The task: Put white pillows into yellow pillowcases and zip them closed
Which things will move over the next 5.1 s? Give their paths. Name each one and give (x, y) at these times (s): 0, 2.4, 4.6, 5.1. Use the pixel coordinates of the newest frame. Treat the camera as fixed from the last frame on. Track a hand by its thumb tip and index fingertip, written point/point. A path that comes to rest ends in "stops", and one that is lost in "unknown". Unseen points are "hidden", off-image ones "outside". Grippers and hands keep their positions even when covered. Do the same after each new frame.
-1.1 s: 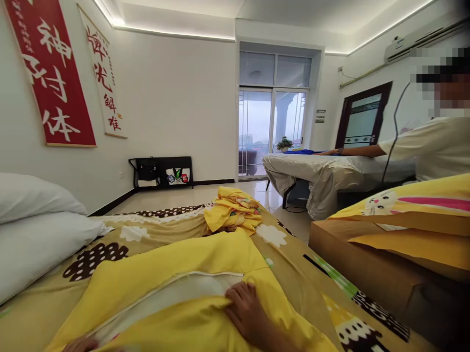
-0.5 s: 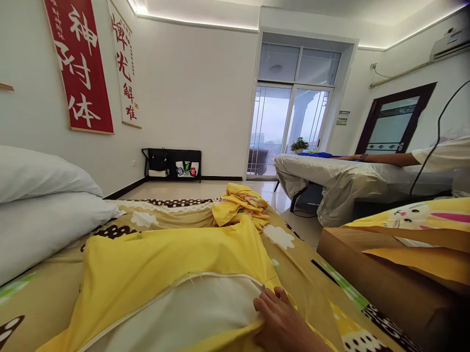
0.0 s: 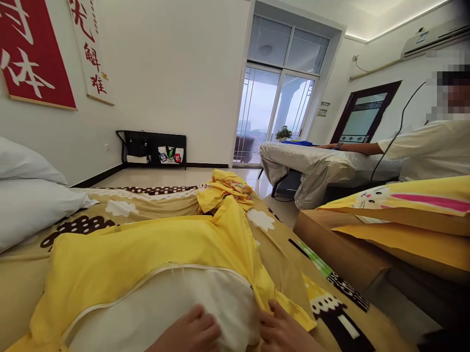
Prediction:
yellow pillowcase with rabbit and carrot print: (158, 259) (163, 269) (174, 316) (173, 305)
white pillow: (165, 305) (164, 307) (168, 292) (171, 283)
right hand: (252, 343)/(264, 348) (289, 335)/(292, 339) (247, 292)/(238, 287) (248, 289)/(238, 276)

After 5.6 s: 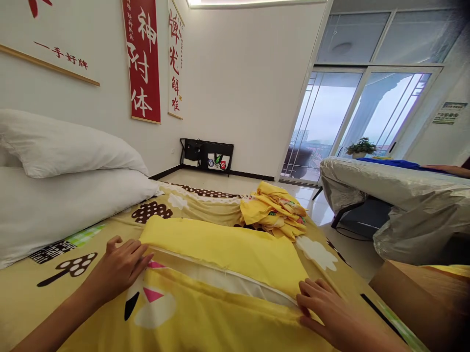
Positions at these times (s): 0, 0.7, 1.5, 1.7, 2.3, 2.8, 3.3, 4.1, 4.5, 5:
yellow pillowcase with rabbit and carrot print: (213, 303) (221, 290) (218, 298) (216, 296) (235, 295) (237, 296) (245, 297) (245, 297) (246, 320) (231, 260)
white pillow: (219, 280) (227, 272) (248, 284) (238, 281) (278, 288) (288, 298) (296, 301) (294, 288) stops
left hand: (151, 257)/(145, 259) (178, 273)/(169, 282) (230, 273)/(226, 276) (226, 263)/(220, 267) (238, 275)/(227, 272) (221, 253)/(215, 261) (232, 271)/(224, 275) (225, 242)/(228, 241) (308, 296)/(303, 301) (300, 310)/(311, 327)
right hand: (295, 318)/(304, 323) (292, 297)/(301, 308) (297, 309)/(291, 312) (302, 308)/(292, 304) (321, 291)/(323, 296) (304, 300)/(303, 299) (307, 297)/(298, 298) (316, 309)/(303, 303) (323, 312)/(314, 305) (306, 307)/(306, 307)

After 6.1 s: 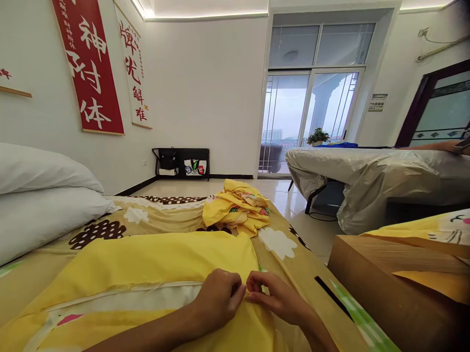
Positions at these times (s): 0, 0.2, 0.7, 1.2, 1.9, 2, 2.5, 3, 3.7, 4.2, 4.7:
yellow pillowcase with rabbit and carrot print: (154, 274) (151, 278) (149, 347) (105, 333) (140, 284) (145, 330) (145, 337) (147, 333) (148, 325) (139, 348) (142, 348)
white pillow: (151, 298) (151, 298) (151, 298) (151, 298) (113, 331) (112, 327) (132, 313) (145, 305) (98, 307) stops
left hand: (242, 286)/(237, 301) (236, 286)/(231, 300) (193, 283)/(184, 299) (177, 288)/(171, 305) (129, 326)/(140, 331) (114, 334)/(132, 331) (136, 316)/(129, 333) (146, 304)/(134, 302) (136, 269)/(145, 262) (182, 296)/(179, 301) (175, 288)/(175, 297)
right hand: (246, 297)/(253, 298) (246, 296)/(253, 299) (251, 301)/(253, 305) (236, 294)/(235, 294) (200, 305)/(193, 316) (200, 305)/(193, 318) (190, 295)/(184, 290) (192, 299)/(189, 303) (195, 293)/(189, 302) (189, 292)/(187, 306) (188, 289)/(188, 299)

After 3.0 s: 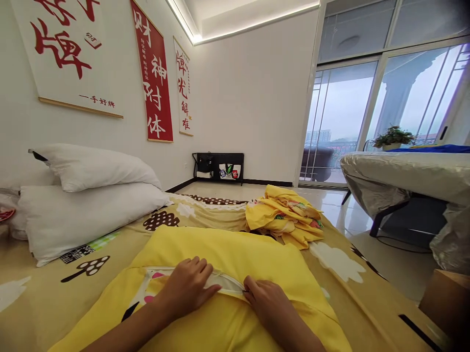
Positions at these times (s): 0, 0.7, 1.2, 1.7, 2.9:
yellow pillowcase with rabbit and carrot print: (217, 308) (216, 302) (215, 316) (217, 317) (208, 299)
white pillow: (220, 283) (184, 275) (184, 275) (184, 275) hidden
left hand: (215, 283)/(206, 280) (210, 252)/(215, 248) (244, 286)/(241, 290) (239, 277)/(238, 285) (143, 261)/(142, 271)
right hand: (249, 292)/(248, 296) (253, 288)/(249, 294) (255, 283)/(252, 295) (250, 281)/(250, 290) (253, 279)/(256, 290)

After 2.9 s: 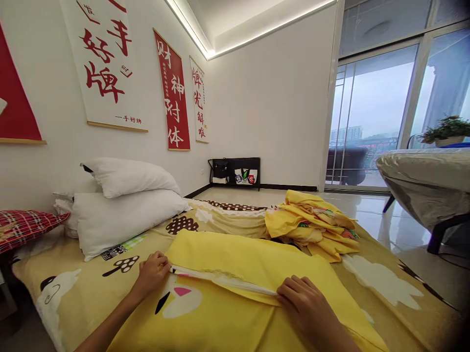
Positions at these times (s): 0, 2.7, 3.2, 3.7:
yellow pillowcase with rabbit and carrot print: (231, 305) (237, 328) (238, 331) (239, 334)
left hand: (169, 262)/(168, 271) (139, 287)/(139, 293) unknown

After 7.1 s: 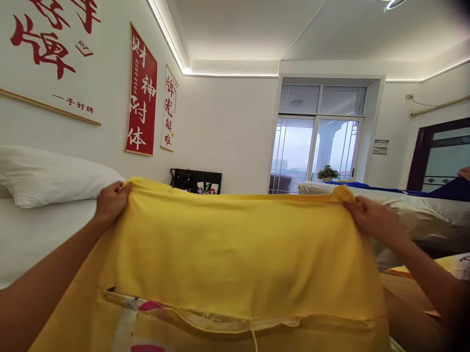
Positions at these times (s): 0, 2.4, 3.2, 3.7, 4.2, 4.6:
yellow pillowcase with rabbit and carrot print: (231, 288) (210, 284) (212, 309) (213, 314) (215, 321) (215, 311)
left hand: (130, 181)/(127, 191) (103, 158)/(107, 154) (149, 339)/(160, 313) unknown

